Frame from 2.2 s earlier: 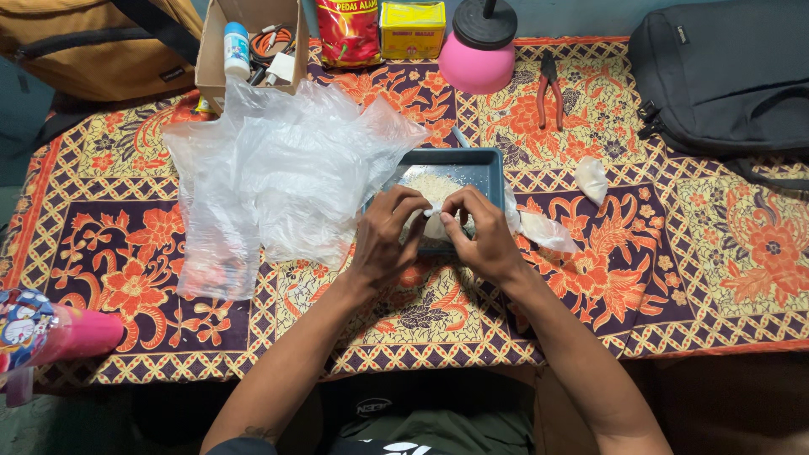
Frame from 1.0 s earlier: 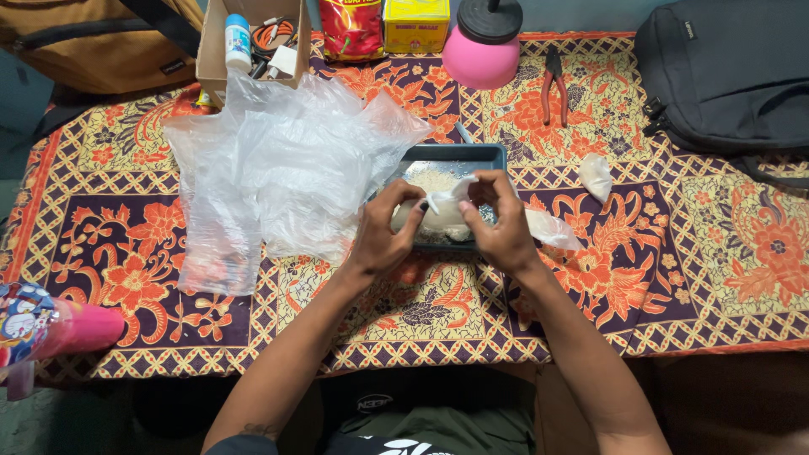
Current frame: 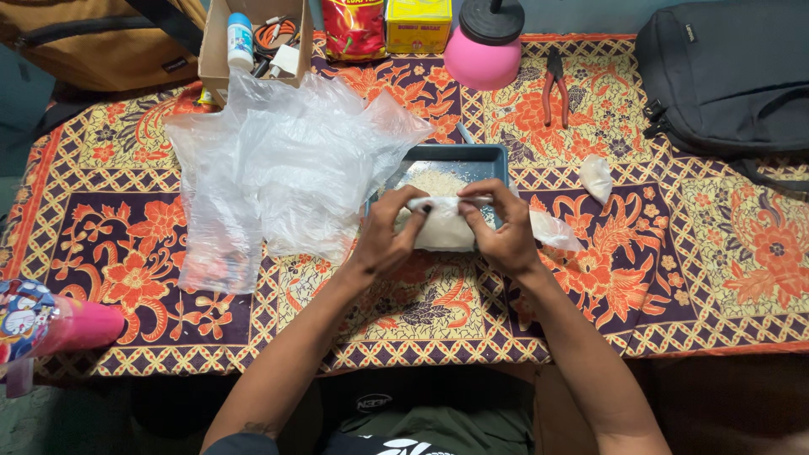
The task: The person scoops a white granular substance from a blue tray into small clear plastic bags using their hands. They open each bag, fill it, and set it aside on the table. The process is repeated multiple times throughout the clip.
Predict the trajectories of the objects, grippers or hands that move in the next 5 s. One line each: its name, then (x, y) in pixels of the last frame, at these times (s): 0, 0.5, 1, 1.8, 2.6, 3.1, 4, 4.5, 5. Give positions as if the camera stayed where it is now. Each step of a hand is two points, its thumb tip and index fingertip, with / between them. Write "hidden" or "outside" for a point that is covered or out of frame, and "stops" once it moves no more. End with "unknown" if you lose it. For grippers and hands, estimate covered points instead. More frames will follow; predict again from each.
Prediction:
small clear plastic rice bag: (442, 222) (440, 223) (441, 220) (439, 212) (438, 199) (440, 191) (446, 184) stops
left hand: (424, 212)/(426, 200) (425, 214)/(431, 199) (433, 220)/(430, 209) (425, 208)/(424, 200) (404, 186)/(406, 181) (399, 181)/(403, 182) (391, 177)/(394, 176) (384, 174)/(385, 172) (378, 171)/(388, 174)
right hand: (462, 208)/(464, 195) (449, 216)/(457, 200) (460, 214)/(469, 203) (460, 204)/(471, 204) (469, 201)/(485, 196) (485, 191)/(492, 191) (519, 169)/(516, 172) (498, 173)/(493, 187) (506, 170)/(499, 184)

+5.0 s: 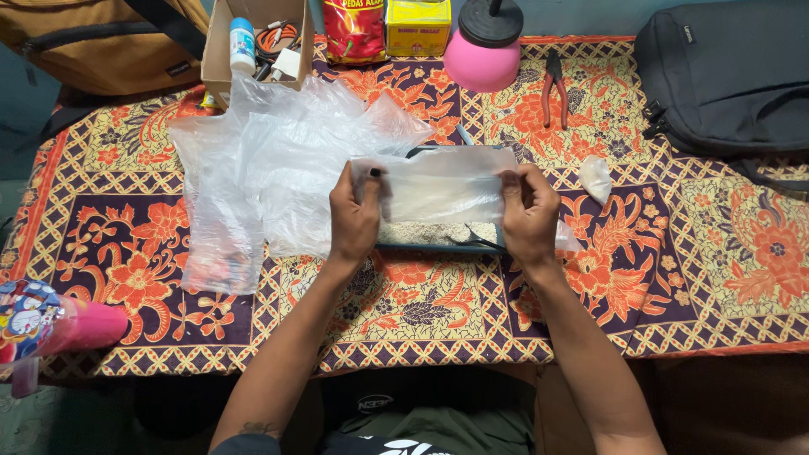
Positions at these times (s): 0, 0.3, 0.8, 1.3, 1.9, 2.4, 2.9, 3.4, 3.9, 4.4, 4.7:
small clear plastic rice bag: (440, 186) (438, 186) (417, 183) (415, 175) (429, 179) (440, 183) (458, 191) (467, 195) (498, 174) (488, 146) (471, 154)
left hand: (378, 173)/(388, 176) (376, 171)/(385, 177) (355, 160)/(348, 165) (377, 140)/(358, 129) (405, 143)/(392, 126) (433, 140)/(415, 120) (485, 153)/(471, 127) (503, 146)/(499, 126) (533, 163)/(542, 89) (430, 188)/(425, 169) (415, 191)/(417, 182)
right hand: (505, 172)/(499, 186) (502, 174)/(500, 186) (470, 190)/(474, 189) (455, 202)/(467, 197) (454, 202)/(464, 194) (451, 205)/(464, 191) (458, 199)/(471, 195) (464, 195)/(476, 193) (475, 187)/(477, 188) (473, 188)/(475, 187) (468, 193)/(469, 190)

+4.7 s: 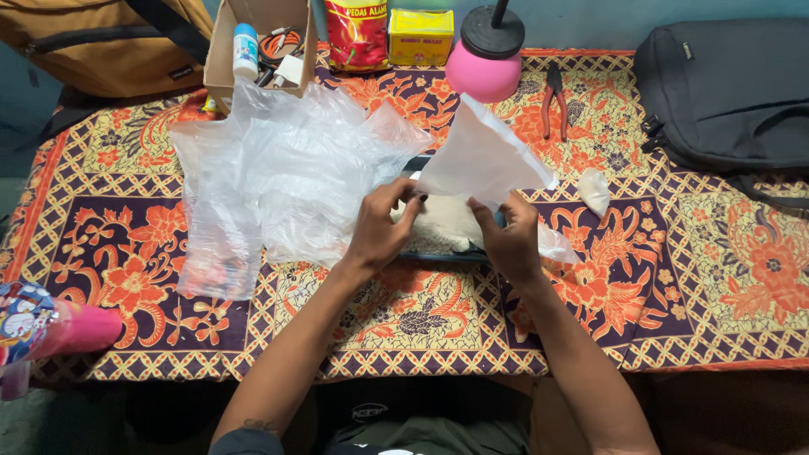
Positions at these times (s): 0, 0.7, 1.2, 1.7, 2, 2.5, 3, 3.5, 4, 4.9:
small clear plastic rice bag: (477, 164) (475, 183) (473, 163) (473, 162) (465, 159) (396, 127) (332, 141) stops
small clear plastic rice bag: (594, 191) (594, 191) (594, 191) (594, 191) (594, 191) (594, 191) (592, 185) (541, 172) (451, 234) (452, 233)
left hand: (419, 200)/(421, 191) (410, 194)/(409, 174) (409, 194)/(405, 167) (417, 198)/(406, 161) (406, 193)/(402, 158) (340, 166)/(324, 128) (325, 165)/(308, 124) (432, 210)/(430, 180) (443, 222)/(443, 206) (438, 217)/(437, 213)
right hand: (472, 203)/(473, 200) (473, 201)/(476, 207) (471, 201)/(476, 203) (475, 198)/(479, 209) (475, 198)/(477, 206) (489, 190)/(495, 188) (590, 204)/(601, 172) (556, 185)/(552, 158) (462, 222)/(457, 216) (456, 219)/(461, 210)

